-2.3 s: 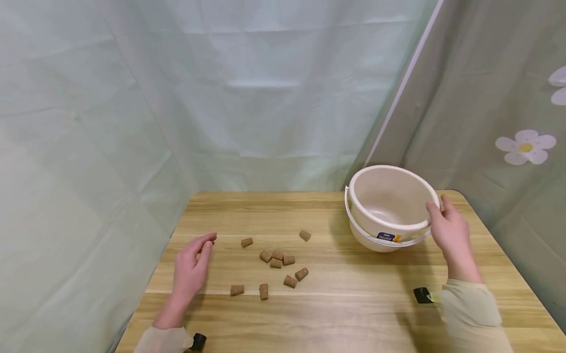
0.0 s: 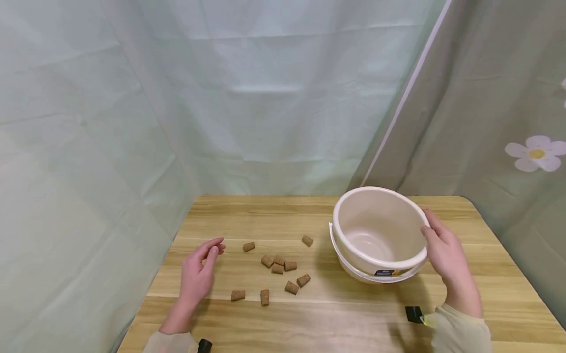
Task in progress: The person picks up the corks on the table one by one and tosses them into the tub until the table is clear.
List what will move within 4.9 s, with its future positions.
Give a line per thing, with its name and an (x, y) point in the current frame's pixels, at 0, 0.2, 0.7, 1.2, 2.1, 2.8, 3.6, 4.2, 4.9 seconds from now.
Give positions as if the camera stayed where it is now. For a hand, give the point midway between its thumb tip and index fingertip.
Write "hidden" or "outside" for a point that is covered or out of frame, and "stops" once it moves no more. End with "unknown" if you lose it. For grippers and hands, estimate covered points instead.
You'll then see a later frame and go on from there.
left hand: (209, 244) (210, 244) (211, 244) (216, 243) (234, 242) (236, 244) stops

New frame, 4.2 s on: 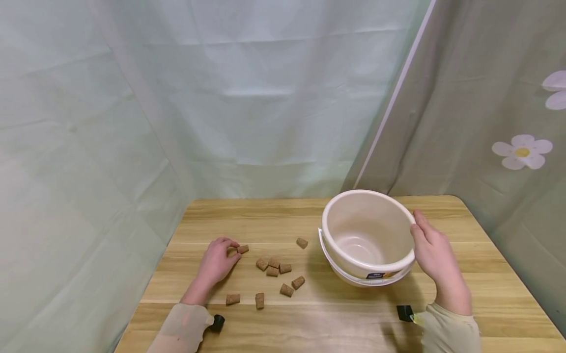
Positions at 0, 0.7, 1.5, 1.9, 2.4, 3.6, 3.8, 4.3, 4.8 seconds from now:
brown cork: (243, 249) (243, 247) (248, 239) (258, 233) (276, 227) (320, 222) (325, 222) (339, 222) (350, 223)
left hand: (229, 252) (229, 250) (236, 243) (246, 236) (265, 231) (308, 225) (313, 224) (325, 224) (337, 226)

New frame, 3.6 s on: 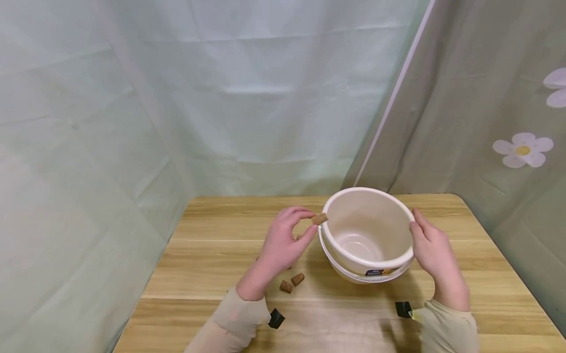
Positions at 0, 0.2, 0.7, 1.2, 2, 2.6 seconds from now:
brown cork: (319, 219) (324, 219) (338, 219) (349, 220) (377, 225) hidden
left hand: (307, 222) (312, 221) (324, 222) (336, 223) (362, 227) (366, 221)

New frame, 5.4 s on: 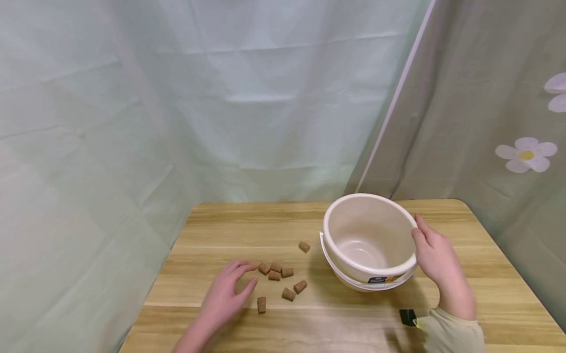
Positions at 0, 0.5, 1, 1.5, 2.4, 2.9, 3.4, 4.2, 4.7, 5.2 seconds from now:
brown cork: (235, 303) (235, 303) (235, 303) (235, 303) (235, 303) (235, 303) (234, 303) (234, 297) (235, 293) (236, 288)
left hand: (247, 275) (229, 285) (224, 294) (224, 299) (224, 306) (223, 308) (222, 307) (223, 303) (223, 299) (225, 293)

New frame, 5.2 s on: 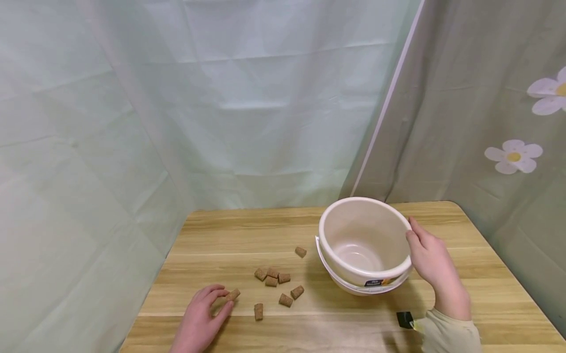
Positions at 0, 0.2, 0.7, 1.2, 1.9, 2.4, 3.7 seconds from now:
brown cork: (233, 295) (234, 294) (246, 282) (259, 273) (276, 265) (293, 264) (327, 250)
left hand: (222, 300) (223, 299) (233, 287) (247, 277) (265, 271) (281, 268) (315, 253)

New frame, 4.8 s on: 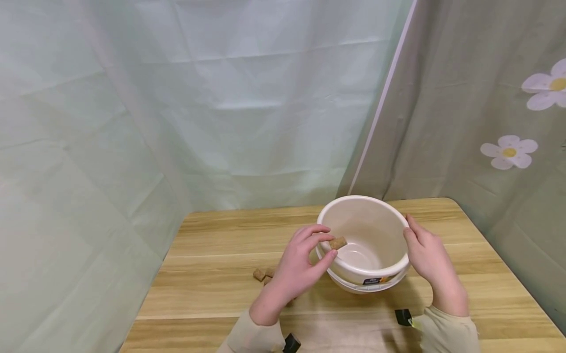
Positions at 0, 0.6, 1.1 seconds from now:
brown cork: (338, 243) (350, 238) (361, 236)
left hand: (326, 247) (339, 242) (349, 239)

